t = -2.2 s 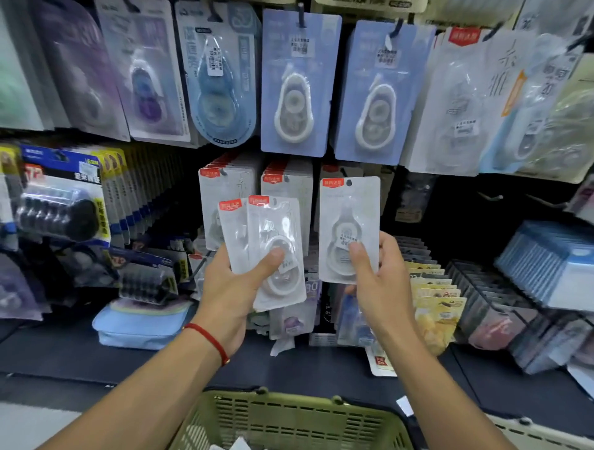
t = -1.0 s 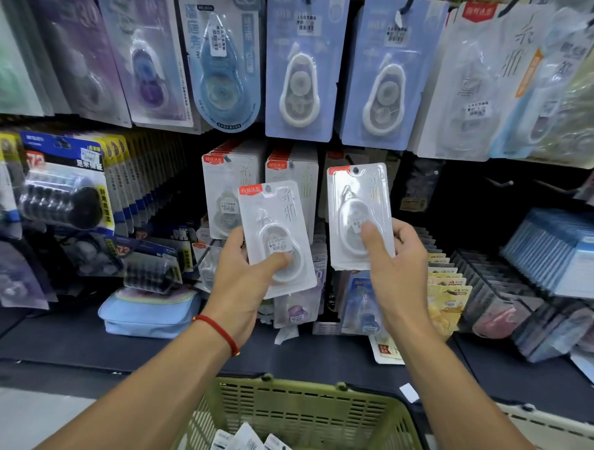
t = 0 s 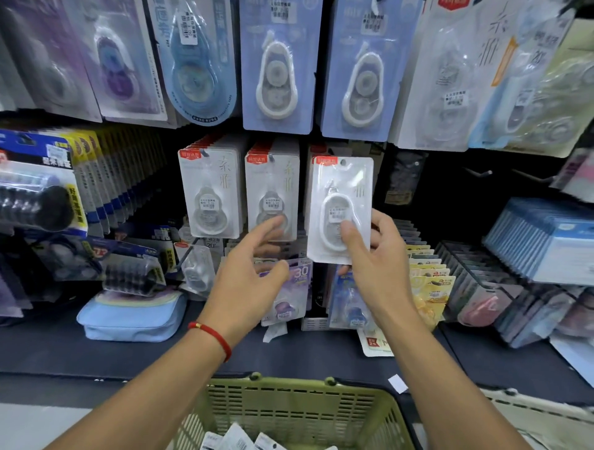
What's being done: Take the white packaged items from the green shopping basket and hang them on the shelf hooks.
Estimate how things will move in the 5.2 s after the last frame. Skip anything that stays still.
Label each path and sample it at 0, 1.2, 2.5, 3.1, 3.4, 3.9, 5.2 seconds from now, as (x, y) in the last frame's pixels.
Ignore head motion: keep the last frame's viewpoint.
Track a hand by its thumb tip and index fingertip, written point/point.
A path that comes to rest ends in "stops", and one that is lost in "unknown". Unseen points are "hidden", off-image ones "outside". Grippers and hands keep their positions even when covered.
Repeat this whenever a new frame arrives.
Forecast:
white correction tape pack: (340, 210) (326, 170) (322, 182) stops
white correction tape pack: hidden hidden outside outside outside outside (247, 252)
white correction tape pack: hidden hidden outside outside outside outside (272, 269)
white correction tape pack: hidden hidden outside outside outside outside (315, 260)
left hand: (280, 262)/(283, 216) (257, 263)/(286, 209) outside outside outside outside (298, 290)/(279, 238)
right hand: (345, 221)/(355, 210) (326, 214)/(312, 183) outside/(339, 440) outside outside outside (312, 252)/(311, 261)

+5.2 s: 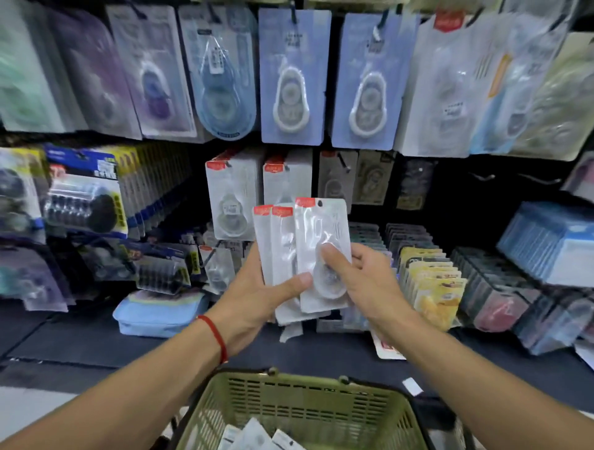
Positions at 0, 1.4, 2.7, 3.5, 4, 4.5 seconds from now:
white correction tape pack: (264, 246) (243, 232) (294, 230) (347, 207) (344, 183) (341, 181)
white correction tape pack: (285, 260) (280, 241) (341, 185) hidden hidden hidden
white correction tape pack: (323, 253) (340, 186) hidden hidden hidden hidden
left hand: (308, 280)/(292, 235) (285, 253)/(269, 222) (293, 254)/(286, 226) (301, 251)/(305, 231) (290, 260)/(296, 211) (267, 282)/(283, 256)
right hand: (321, 246)/(321, 256) (334, 224)/(340, 218) (304, 239)/(310, 229) (353, 206)/(356, 195) (328, 221)/(332, 199) (331, 227)/(330, 217)

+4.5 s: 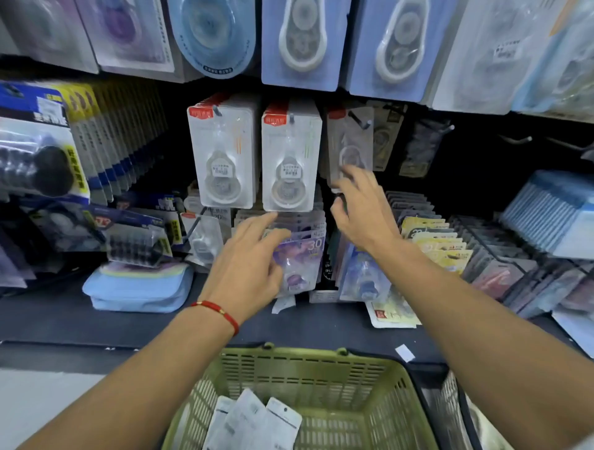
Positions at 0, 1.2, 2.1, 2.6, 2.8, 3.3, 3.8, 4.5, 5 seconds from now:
white correction tape pack: (351, 146) hidden hidden hidden hidden (343, 160) (343, 160) hidden hidden
white correction tape pack: hidden (267, 413) (253, 427) (201, 420) (207, 405) (261, 360) (287, 242) (256, 153) (253, 155)
white correction tape pack: hidden hidden (264, 423) (227, 428) (231, 423) (283, 368) (307, 241) (291, 188) (303, 191)
white correction tape pack: hidden hidden hidden (262, 438) (265, 440) (323, 392) (330, 273) (369, 175) (355, 141)
left hand: (268, 264)/(286, 232) (284, 419)/(269, 428) (265, 422)/(265, 411) (233, 445)/(221, 409) (228, 437)/(222, 400) (282, 396)/(285, 356) (334, 286)/(318, 242) (298, 191)/(274, 154) (311, 189)/(277, 159)
right hand: (339, 199)/(336, 188) (297, 418)/(284, 420) (266, 423)/(273, 420) outside/(259, 430) outside/(261, 440) (327, 329)/(330, 347) (333, 266)/(337, 274) (382, 163)/(386, 155) (356, 179)/(346, 187)

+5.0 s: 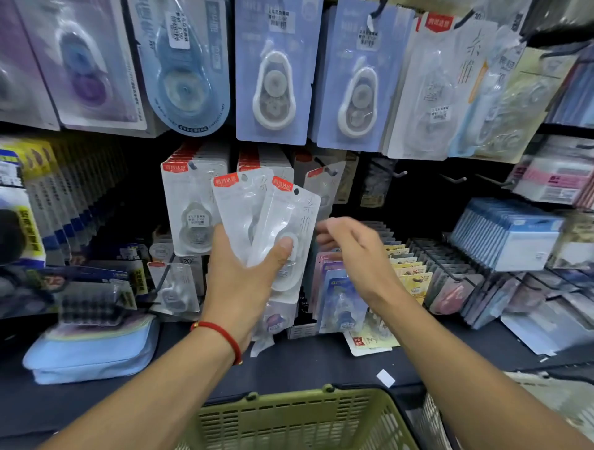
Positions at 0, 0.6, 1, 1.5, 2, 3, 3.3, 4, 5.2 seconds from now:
white correction tape pack: (238, 212) (259, 223) (262, 215) (325, 213) (321, 210) stops
white correction tape pack: (283, 237) (336, 218) (334, 219) hidden hidden hidden hidden hidden hidden
left hand: (291, 235)/(255, 208) (276, 247)/(262, 216) (277, 241)/(258, 222) (300, 271)/(293, 220) (281, 274)/(295, 225) (196, 414)/(221, 368) outside outside outside
right hand: (329, 220)/(319, 227) (360, 206)/(352, 207) (356, 202)/(349, 206) (332, 220)/(335, 210) (341, 225)/(354, 205) (304, 357)/(298, 360) outside (271, 444)/outside outside

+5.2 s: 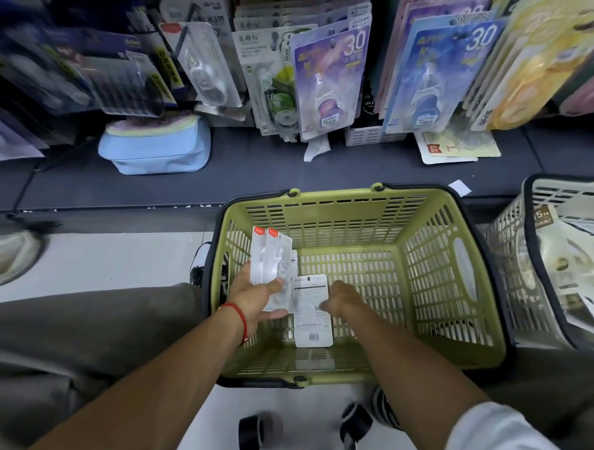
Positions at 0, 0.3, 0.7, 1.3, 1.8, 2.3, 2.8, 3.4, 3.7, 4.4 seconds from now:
white correction tape pack: (259, 260) (276, 242) (302, 100) outside outside outside outside outside outside outside
white correction tape pack: (278, 269) (299, 253) (357, 82) hidden hidden hidden outside outside hidden hidden
white correction tape pack: (312, 311) (325, 260) (417, 112) outside outside hidden hidden hidden hidden hidden
left hand: (284, 282)/(274, 262) (305, 262)/(293, 239) (362, 152)/(351, 103) outside outside outside outside outside outside (324, 0)/outside
right hand: (319, 307)/(328, 302) (326, 249)/(332, 251) (395, 146)/(417, 96) outside outside outside outside outside outside outside

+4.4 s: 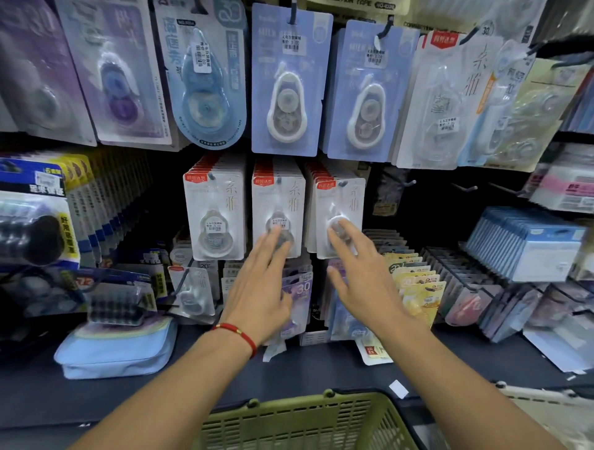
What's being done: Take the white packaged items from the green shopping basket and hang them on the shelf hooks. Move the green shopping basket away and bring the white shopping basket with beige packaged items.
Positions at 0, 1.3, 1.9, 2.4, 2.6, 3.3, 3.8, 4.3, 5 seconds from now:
green shopping basket: (302, 424) (302, 424) (302, 424) (302, 424) (302, 424) (302, 424) outside outside outside
white shopping basket with beige packs: (548, 418) (548, 418) (548, 418) (548, 418) (548, 418) (548, 418) (548, 418) outside outside
white correction tape pack: hidden outside (333, 278) (348, 224) (347, 228) (334, 221) stops
left hand: (285, 287)/(290, 233) outside (326, 286)/(328, 277) (279, 270)/(297, 237) (279, 272)/(296, 233) (278, 367)/(293, 324) outside outside outside
right hand: (332, 267)/(331, 229) outside (337, 295)/(339, 289) (359, 231)/(361, 223) (359, 235)/(358, 222) (382, 368)/(371, 349) outside outside outside

